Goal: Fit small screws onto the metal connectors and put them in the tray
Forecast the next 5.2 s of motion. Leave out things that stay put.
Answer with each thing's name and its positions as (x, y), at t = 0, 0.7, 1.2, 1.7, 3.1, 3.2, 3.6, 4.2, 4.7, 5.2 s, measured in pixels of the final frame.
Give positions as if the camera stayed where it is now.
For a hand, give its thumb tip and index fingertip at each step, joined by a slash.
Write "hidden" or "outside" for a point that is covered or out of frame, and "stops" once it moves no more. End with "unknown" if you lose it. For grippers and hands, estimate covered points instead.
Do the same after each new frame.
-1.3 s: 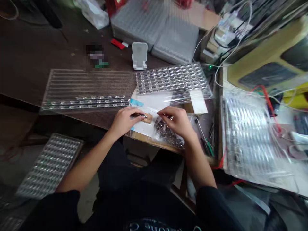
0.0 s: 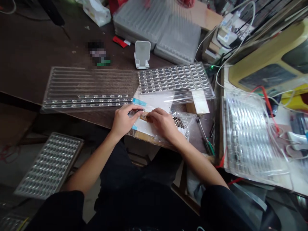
small metal connector: (140, 110) (151, 115) (152, 115) (132, 93) hidden hidden hidden hidden hidden hidden
small metal connector: hidden hidden hidden hidden (187, 87) (173, 94) (141, 105) (139, 105) (140, 108) (145, 114)
left hand: (142, 111)/(142, 109) (154, 115)/(154, 114) (154, 115)/(153, 115) (135, 94)/(135, 92) (189, 89)/(188, 89) (174, 94)/(173, 93) (142, 106)/(141, 104) (142, 107)/(139, 103) (142, 108)/(143, 107) (148, 115)/(147, 114)
right hand: (150, 116)/(145, 117) (165, 111)/(159, 113) (163, 114)/(157, 114) (163, 115)/(156, 115) (168, 124)/(164, 124) (166, 125)/(163, 123) (167, 124)/(164, 126) (154, 117)/(151, 118) (149, 116)/(145, 118) (163, 111)/(157, 109)

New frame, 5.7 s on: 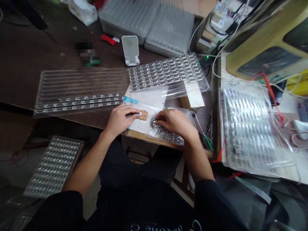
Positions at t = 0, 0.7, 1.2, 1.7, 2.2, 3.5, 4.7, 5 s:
small metal connector: (138, 114) (130, 107) (131, 107) (130, 107) (132, 107) (141, 109) hidden hidden
left hand: (140, 114)/(141, 113) (131, 106)/(132, 104) (131, 107)/(133, 105) (131, 107)/(133, 105) (132, 107)/(134, 104) (141, 108)/(141, 107) (145, 97)/(142, 99) (160, 133)/(161, 131)
right hand: (158, 121)/(157, 120) (159, 123)/(157, 122) (152, 117)/(147, 119) (142, 113)/(138, 114) (143, 118)/(134, 119) (154, 112)/(146, 113) (160, 118)/(154, 118) (171, 117)/(171, 122)

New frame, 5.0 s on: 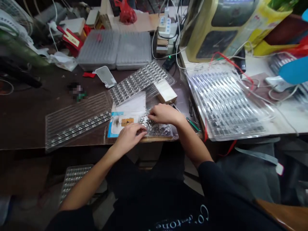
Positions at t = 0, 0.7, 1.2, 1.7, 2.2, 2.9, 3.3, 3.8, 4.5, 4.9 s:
small metal connector: hidden hidden hidden hidden hidden (154, 78) (116, 115) (120, 122) (122, 122) (124, 122)
left hand: (146, 132)/(147, 130) (142, 137)/(150, 139) (144, 139)/(145, 133) (150, 134)/(151, 135) (146, 121)/(148, 122) (157, 79)/(156, 80) (117, 114)/(120, 113) (120, 121)/(121, 120) (122, 121)/(122, 120) (126, 122)/(126, 121)
right hand: (151, 115)/(154, 120) (146, 122)/(143, 119) (153, 123)/(148, 123) (155, 122)/(149, 116) (158, 120)/(154, 123) (157, 121)/(155, 122) (140, 119)/(134, 122) (130, 121)/(128, 122) (131, 122)/(126, 123) (152, 118)/(151, 116)

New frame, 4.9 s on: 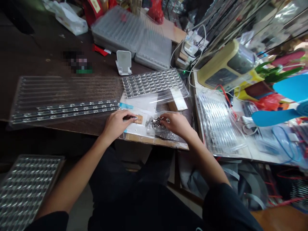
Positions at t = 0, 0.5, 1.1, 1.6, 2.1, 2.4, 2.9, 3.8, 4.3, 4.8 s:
small metal connector: (134, 117) (135, 117) (127, 113) (127, 114) (137, 113) (140, 117) (138, 115) (117, 99) (117, 100) hidden
left hand: (136, 118)/(135, 117) (134, 116)/(135, 116) (128, 113)/(128, 112) (129, 114)/(129, 112) (137, 113)/(137, 111) (141, 118)/(140, 117) (140, 115)/(141, 115) (117, 96)/(119, 95) (117, 97)/(116, 98) (117, 99)/(115, 102)
right hand: (162, 121)/(160, 119) (162, 121)/(159, 122) (160, 118)/(156, 118) (138, 118)/(133, 119) (146, 118)/(137, 117) (156, 119)/(151, 119) (157, 109)/(152, 110) (160, 111)/(155, 112) (160, 112)/(155, 112) (161, 114)/(155, 114)

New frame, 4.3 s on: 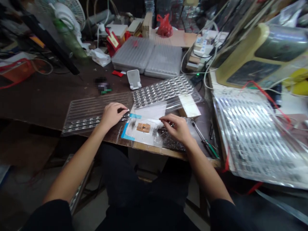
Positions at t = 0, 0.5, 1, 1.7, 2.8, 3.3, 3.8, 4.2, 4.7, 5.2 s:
small metal connector: hidden hidden hidden (190, 89) (138, 126) (140, 127) (134, 122) (133, 122) (132, 120) (145, 124)
left hand: (126, 109)/(126, 110) (126, 111)/(126, 113) (134, 105)/(135, 105) (187, 91)/(187, 91) (141, 127)/(142, 124) (142, 128)/(143, 126) (137, 122)/(138, 121) (136, 122)/(136, 120) (134, 120)/(134, 119) (147, 125)/(146, 124)
right hand: (162, 121)/(157, 121) (163, 122)/(158, 122) (166, 129)/(163, 130) (174, 131)/(171, 133) (148, 125)/(143, 125) (161, 129)/(157, 129) (167, 132)/(164, 132) (149, 125)/(145, 128) (145, 127)/(141, 128) (158, 125)/(153, 122)

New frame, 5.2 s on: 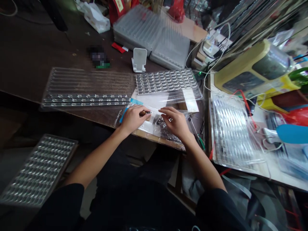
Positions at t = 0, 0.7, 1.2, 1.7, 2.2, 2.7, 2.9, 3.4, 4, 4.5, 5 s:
small metal connector: (148, 112) (148, 114) (127, 91) (125, 96) hidden hidden hidden hidden hidden hidden hidden
left hand: (150, 114)/(149, 112) (149, 112)/(149, 112) (128, 92)/(128, 91) (127, 94)/(128, 95) (103, 52)/(108, 53) (94, 44)/(100, 48) (94, 43)/(101, 49) (101, 55)/(98, 43) (98, 56)/(98, 41) (100, 58)/(99, 42) (108, 50)/(111, 42)
right hand: (163, 115)/(156, 111) (167, 116)/(161, 116) stops

